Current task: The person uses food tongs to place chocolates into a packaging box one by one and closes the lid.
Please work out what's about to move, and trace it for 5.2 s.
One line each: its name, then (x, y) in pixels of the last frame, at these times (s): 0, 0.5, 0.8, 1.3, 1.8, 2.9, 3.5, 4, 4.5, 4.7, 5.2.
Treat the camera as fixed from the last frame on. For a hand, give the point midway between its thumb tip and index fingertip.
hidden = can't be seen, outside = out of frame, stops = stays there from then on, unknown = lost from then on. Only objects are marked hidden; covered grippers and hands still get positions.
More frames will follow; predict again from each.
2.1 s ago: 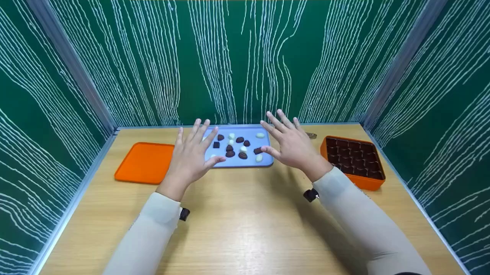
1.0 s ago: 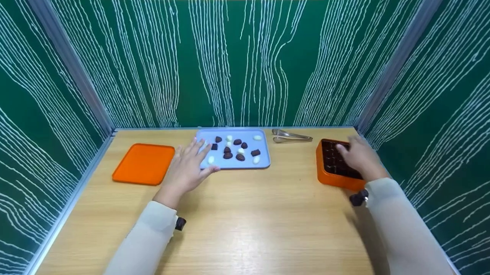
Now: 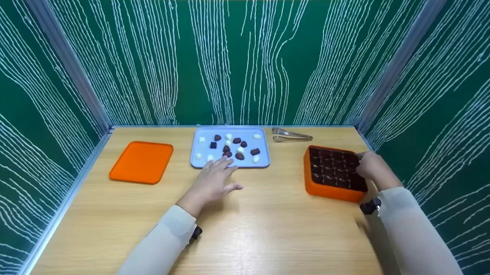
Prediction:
orange chocolate box with dark insert: (316, 177) (300, 183) (289, 190) (257, 193) (233, 190) (223, 190) stops
metal food tongs: (291, 136) (291, 136) (291, 136) (291, 136) (291, 136) (284, 131) (285, 136) (284, 140) (280, 134) (268, 137) (250, 147)
left hand: (249, 175) (249, 177) (246, 175) (239, 166) (220, 163) (211, 166) (220, 186) stops

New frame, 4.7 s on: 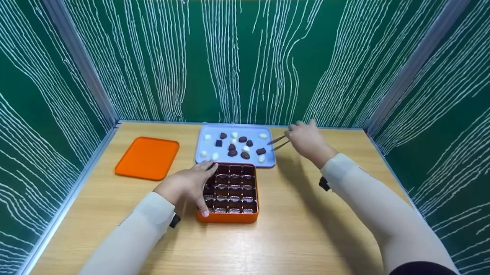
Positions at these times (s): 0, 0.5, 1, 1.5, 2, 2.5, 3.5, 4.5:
metal food tongs: (283, 141) (268, 150) (268, 152) (269, 149) (256, 161) (250, 167) (257, 146) (253, 144)
oval white chocolate: (261, 159) (261, 159) (261, 158) (260, 156) (247, 168) (246, 171) (249, 174) (249, 174)
right hand: (302, 138) (285, 143) (288, 146) (290, 143) (278, 154) (267, 157) (278, 144) (274, 143)

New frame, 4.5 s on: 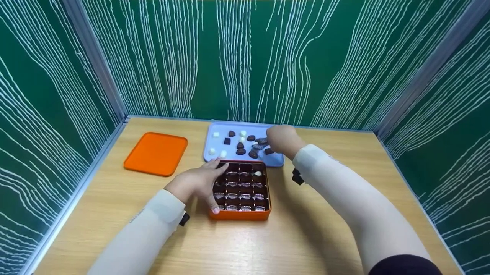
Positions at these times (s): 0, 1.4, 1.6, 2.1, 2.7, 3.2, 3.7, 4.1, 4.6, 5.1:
metal food tongs: (263, 143) (250, 163) (250, 164) (246, 169) (252, 140) (251, 136) (251, 139) (253, 139) (252, 142) (242, 159)
rounded white chocolate: (254, 146) (243, 168) (243, 168) (243, 172) stops
small white chocolate: (242, 140) (242, 140) (242, 140) (242, 140) (242, 140) (242, 140) (242, 140) (245, 140) (240, 145) (232, 166)
right hand: (284, 143) (273, 157) (272, 157) (266, 159) (278, 141) (269, 139) (269, 139) (273, 139) (273, 144) (265, 157)

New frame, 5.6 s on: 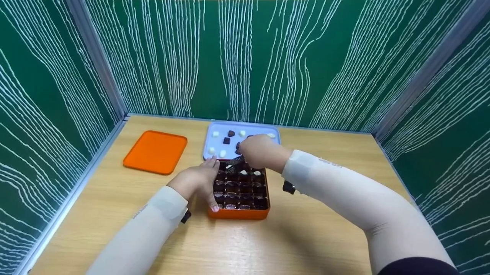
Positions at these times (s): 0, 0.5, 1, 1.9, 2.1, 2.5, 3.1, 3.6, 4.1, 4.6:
metal food tongs: (237, 162) (234, 164) (245, 140) (230, 148) (231, 149) (231, 149) (234, 151) (226, 161) (223, 162) (220, 165)
teardrop white chocolate: (223, 153) (223, 153) (223, 153) (223, 153) (223, 153) (224, 153) (221, 159) (219, 165) (219, 165) hidden
right hand: (258, 155) (254, 155) (267, 141) (249, 145) (249, 146) (249, 145) (255, 148) (249, 152) (244, 150) (238, 149)

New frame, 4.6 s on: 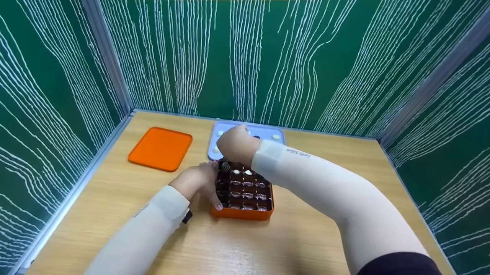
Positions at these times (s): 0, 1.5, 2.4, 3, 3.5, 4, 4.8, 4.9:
metal food tongs: (226, 164) (253, 136) (278, 146) (278, 147) (275, 159) (267, 171) (262, 175) (263, 173)
square dark chocolate: hidden (274, 152) (274, 152) (274, 152) (267, 167) (262, 176) (262, 182) (262, 183)
right hand: (244, 149) (277, 133) (298, 138) (299, 139) (297, 148) (287, 162) (283, 165) (284, 160)

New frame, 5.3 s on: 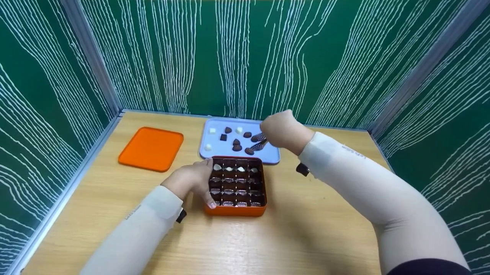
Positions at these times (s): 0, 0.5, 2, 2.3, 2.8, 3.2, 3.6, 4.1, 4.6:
metal food tongs: (260, 141) (255, 143) (254, 150) (251, 163) (245, 169) (243, 174) (244, 170) (253, 147) (248, 142)
oval dark chocolate: (249, 151) (249, 151) (247, 156) (242, 168) (242, 174) (242, 175) (242, 177) stops
right hand: (283, 134) (277, 136) (277, 140) (273, 153) (267, 159) (265, 163) (266, 159) (275, 139) (270, 136)

